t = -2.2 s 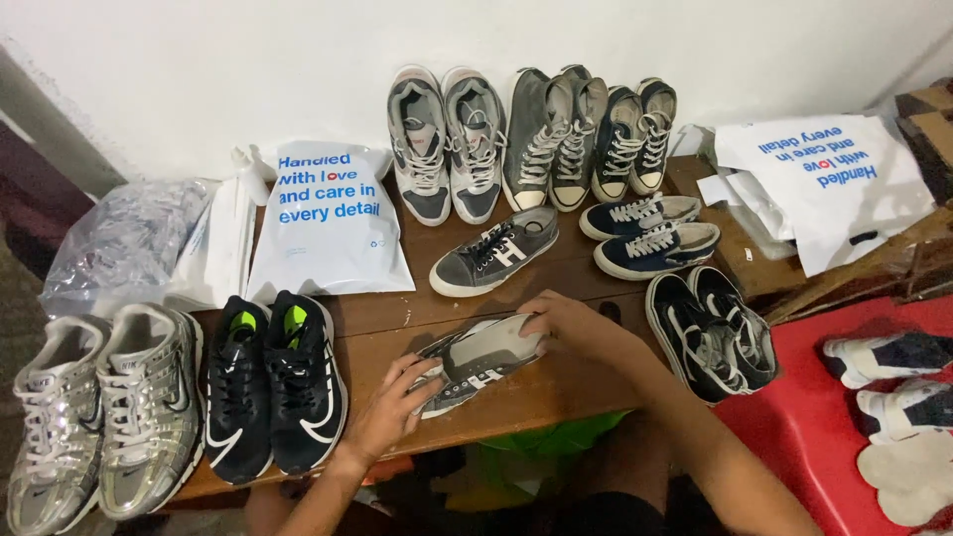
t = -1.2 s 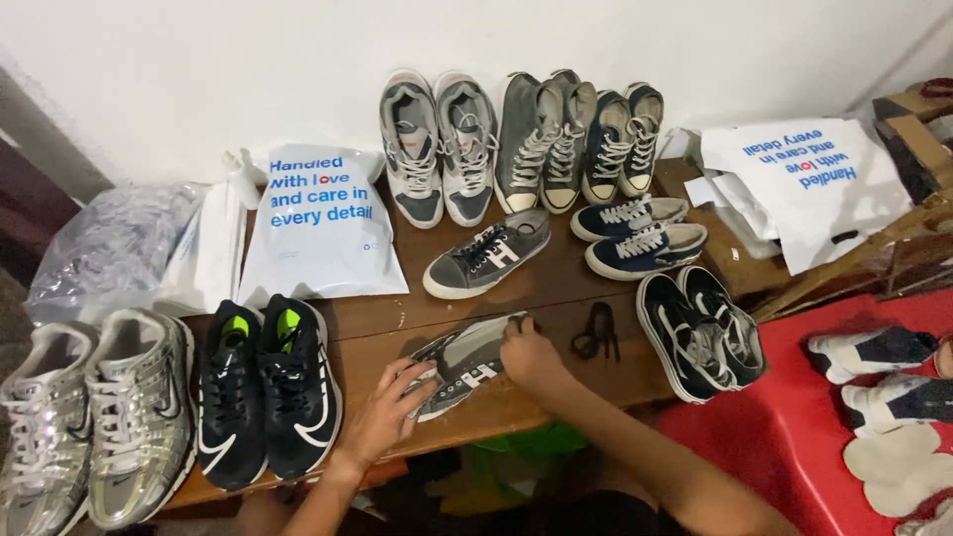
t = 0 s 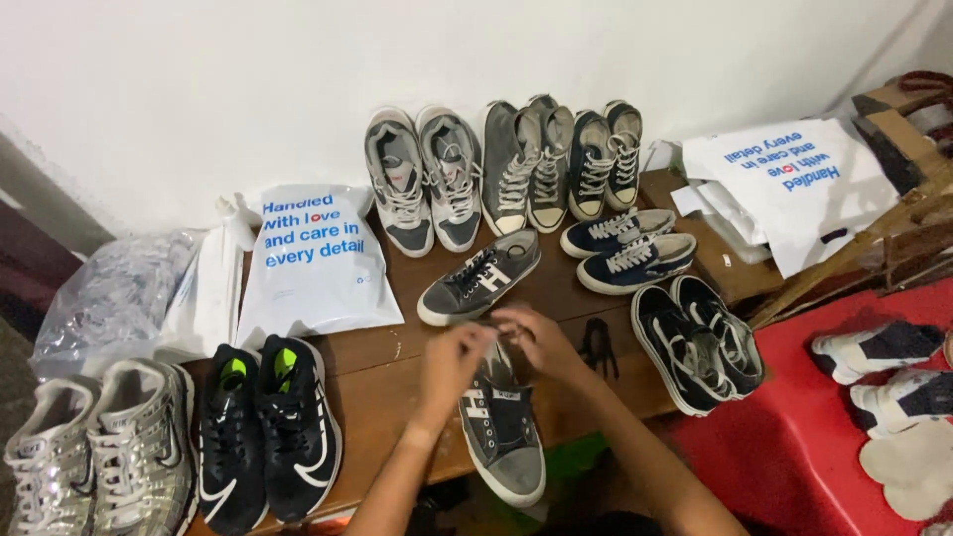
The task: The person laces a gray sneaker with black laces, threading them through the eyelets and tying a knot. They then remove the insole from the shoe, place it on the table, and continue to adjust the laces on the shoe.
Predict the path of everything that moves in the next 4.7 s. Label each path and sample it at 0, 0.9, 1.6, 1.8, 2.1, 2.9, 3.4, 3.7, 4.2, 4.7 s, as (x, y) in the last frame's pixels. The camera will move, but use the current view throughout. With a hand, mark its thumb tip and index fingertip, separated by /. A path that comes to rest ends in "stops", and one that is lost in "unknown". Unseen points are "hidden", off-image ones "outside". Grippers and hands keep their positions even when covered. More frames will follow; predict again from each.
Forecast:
gray low-top sneaker with white H logo: (500, 421) (497, 416) (504, 429) (505, 422) (501, 420) (489, 423) (483, 420) (481, 417) (477, 396) (474, 389)
left hand: (495, 336)/(486, 347) (458, 332)/(451, 335) (477, 359)/(481, 340) (511, 400)/(503, 394) (496, 379)/(482, 393) (474, 381)/(467, 384) (477, 390)/(471, 367) (475, 388)/(469, 364) (472, 376)/(446, 337) (464, 405)/(440, 359)
right hand: (516, 327)/(492, 311) (475, 332)/(481, 318) (496, 338)/(482, 317) (513, 364)/(482, 356) (527, 368)/(506, 362) (500, 363)/(498, 330) (508, 290)/(511, 253) (498, 289)/(510, 248) (487, 373)/(491, 337) (515, 367)/(518, 338)

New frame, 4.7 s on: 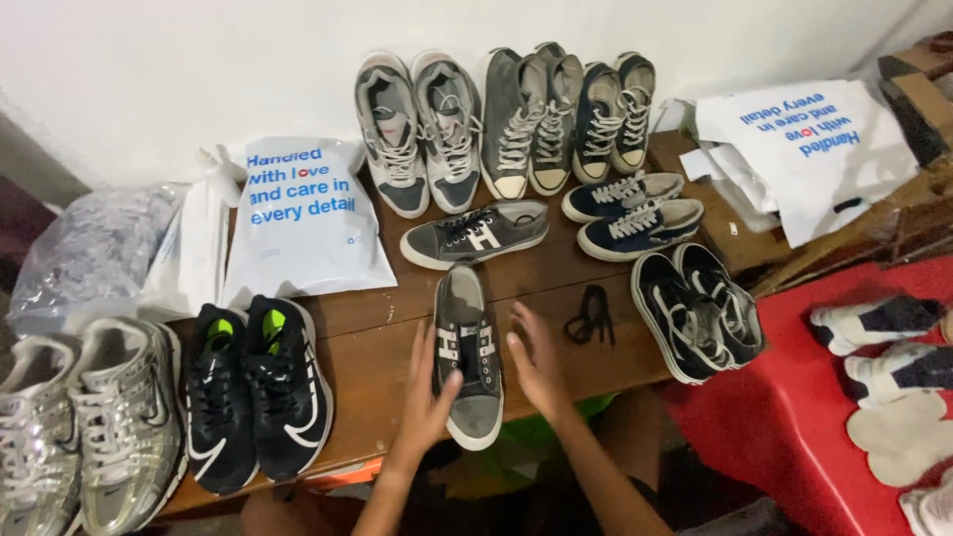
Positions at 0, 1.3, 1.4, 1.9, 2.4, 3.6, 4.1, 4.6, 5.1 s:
gray low-top sneaker with white H logo: (468, 359) (477, 341) stops
black shoelace: (590, 316) (516, 366) (502, 372) (442, 296) (394, 288) (433, 297) (473, 292) (475, 313) (461, 314)
left hand: (457, 374)/(432, 327) (489, 322)/(508, 321) (493, 319)/(502, 330) (366, 287)/(373, 301) (248, 261)/(257, 284) (378, 296)/(387, 317) (339, 293)/(348, 313) (460, 312)/(460, 325) (379, 310)/(384, 324)
right hand: (510, 335)/(514, 305) (507, 331)/(491, 326) (502, 327)/(486, 315) (530, 297)/(518, 290) (546, 285)/(531, 279) (496, 290)/(485, 308) (604, 275)/(606, 297) (461, 323)/(461, 328) (535, 319)/(541, 336)

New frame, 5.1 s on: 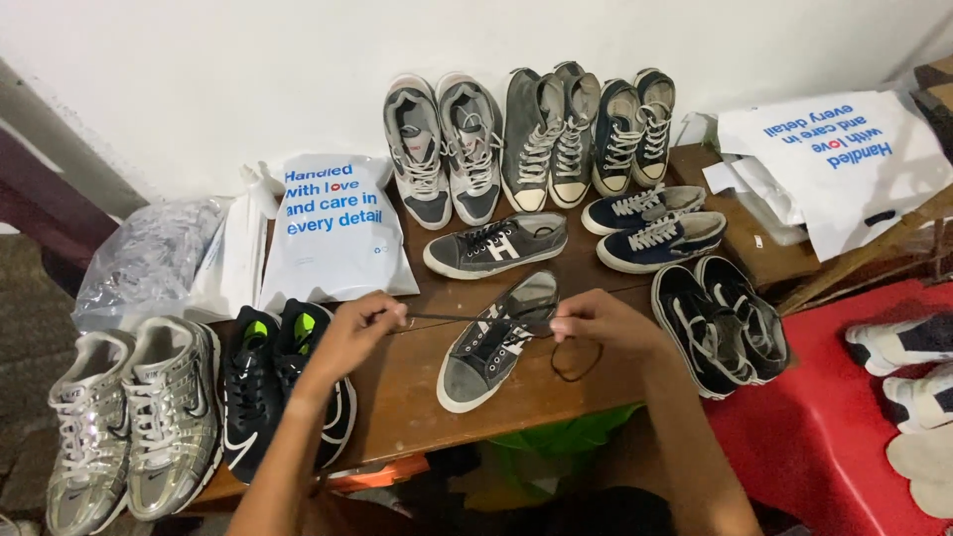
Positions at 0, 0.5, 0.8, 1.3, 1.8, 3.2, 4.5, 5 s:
black shoelace: (476, 319) (476, 317) (449, 314) (337, 265) (395, 330) stops
left hand: (400, 313)/(404, 327) (353, 301)/(347, 329) (330, 283)/(327, 310) (220, 275)/(238, 298) (354, 304)/(361, 321) (475, 371)/(486, 370) (484, 363)/(491, 358) (473, 353)/(475, 353)
right hand: (548, 325)/(554, 342) (591, 324)/(595, 340) (541, 314)/(547, 329) (348, 206)/(344, 228) (421, 290)/(430, 279) (502, 380)/(495, 375) (499, 367)/(491, 374) (499, 367)/(490, 359)

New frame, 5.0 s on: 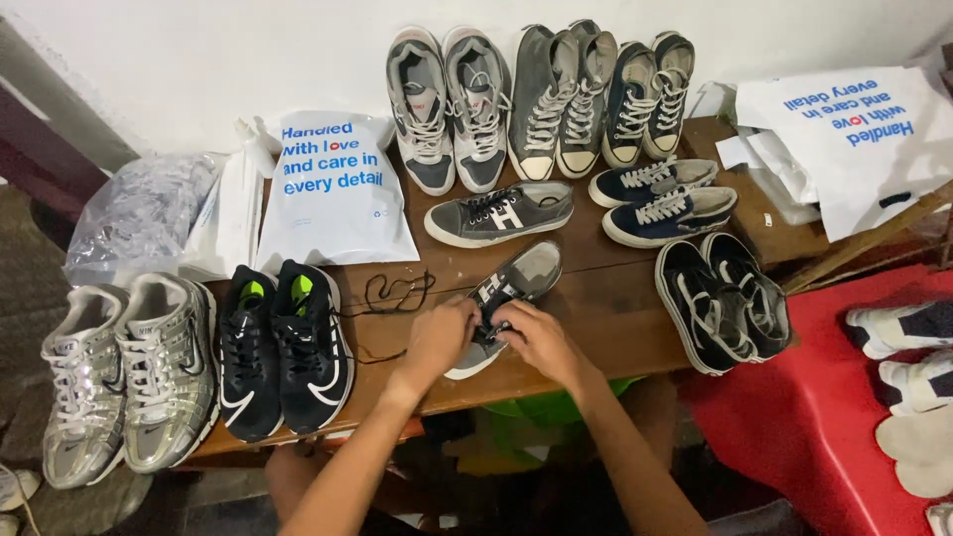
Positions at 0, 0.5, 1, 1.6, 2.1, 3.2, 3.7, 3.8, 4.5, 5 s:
left hand: (474, 321)/(476, 321) (448, 302)/(450, 305) (480, 287)/(481, 294) (507, 354)/(484, 301) (503, 356)/(487, 310) (473, 325)/(465, 343) (477, 336)/(478, 332) (475, 335)/(476, 334) (497, 350)/(496, 346) (497, 347)/(499, 341)
right hand: (500, 335)/(491, 327) (497, 334)/(491, 331) (483, 303)/(481, 293) (509, 248)/(506, 247) (573, 250)/(572, 253) (503, 350)/(494, 339) (500, 349)/(499, 347) (496, 353)/(498, 349) (503, 349)/(504, 349) (548, 278)/(549, 273)

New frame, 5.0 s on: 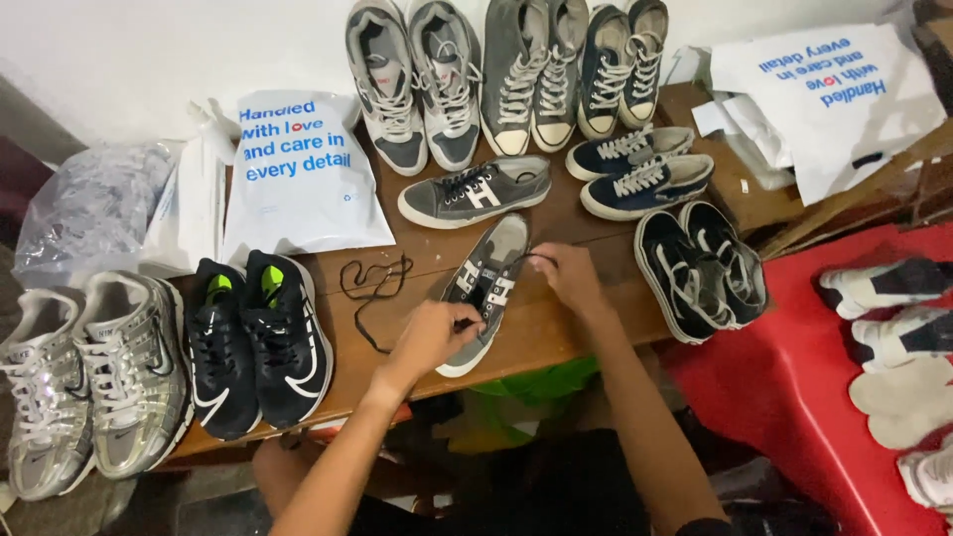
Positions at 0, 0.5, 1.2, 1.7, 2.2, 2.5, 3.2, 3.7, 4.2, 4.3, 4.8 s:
black shoelace: (375, 286) (377, 282) (377, 283) (380, 281) (378, 279) (379, 283) (437, 308) (446, 305) (474, 317) (474, 319) (488, 340)
left hand: (480, 328)/(481, 322) (477, 331)/(481, 323) (480, 323)/(479, 324) (466, 315)/(470, 318) (444, 306)/(446, 314) (458, 309)/(458, 318) (449, 305)/(452, 313) (443, 302)/(445, 310) (466, 300)/(460, 309) stops
right hand: (530, 256)/(530, 251) (545, 236)/(534, 215) (483, 331)/(478, 326) (475, 325)/(474, 315) (497, 335)/(500, 338) (477, 327)/(473, 309) (508, 329)/(503, 310) (499, 326)/(506, 339) (472, 310)/(477, 320) (470, 314)/(477, 330) (477, 315)/(469, 288)

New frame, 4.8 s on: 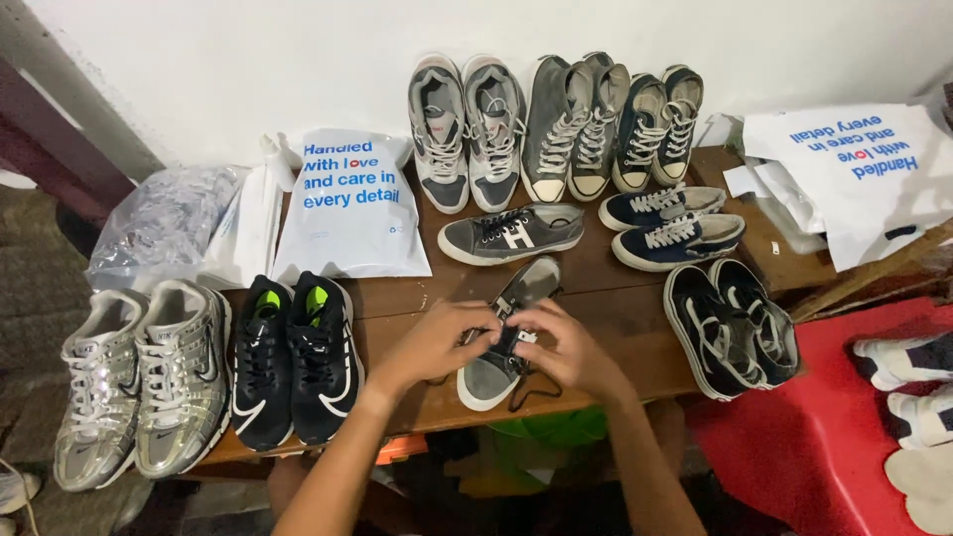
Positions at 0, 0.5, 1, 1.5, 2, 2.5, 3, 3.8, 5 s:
black shoelace: (521, 375) (527, 372) (525, 374) (530, 379) (529, 379) (535, 380) (529, 383) (525, 383) (498, 347)
left hand: (497, 334)/(493, 343) (455, 322)/(456, 334) (490, 329)/(486, 338) (478, 324)/(477, 331) (467, 321)/(466, 327) (482, 328)/(480, 337) (487, 328)/(485, 337) (485, 336)/(489, 328) (489, 343)/(485, 343)
right hand: (511, 351)/(504, 324) (559, 356)/(558, 373) (507, 345)/(513, 358) (527, 362)/(527, 331) (518, 353)/(529, 367) (538, 343)/(534, 329) (496, 340)/(496, 328) (496, 337)/(490, 340) (494, 355)/(499, 351)

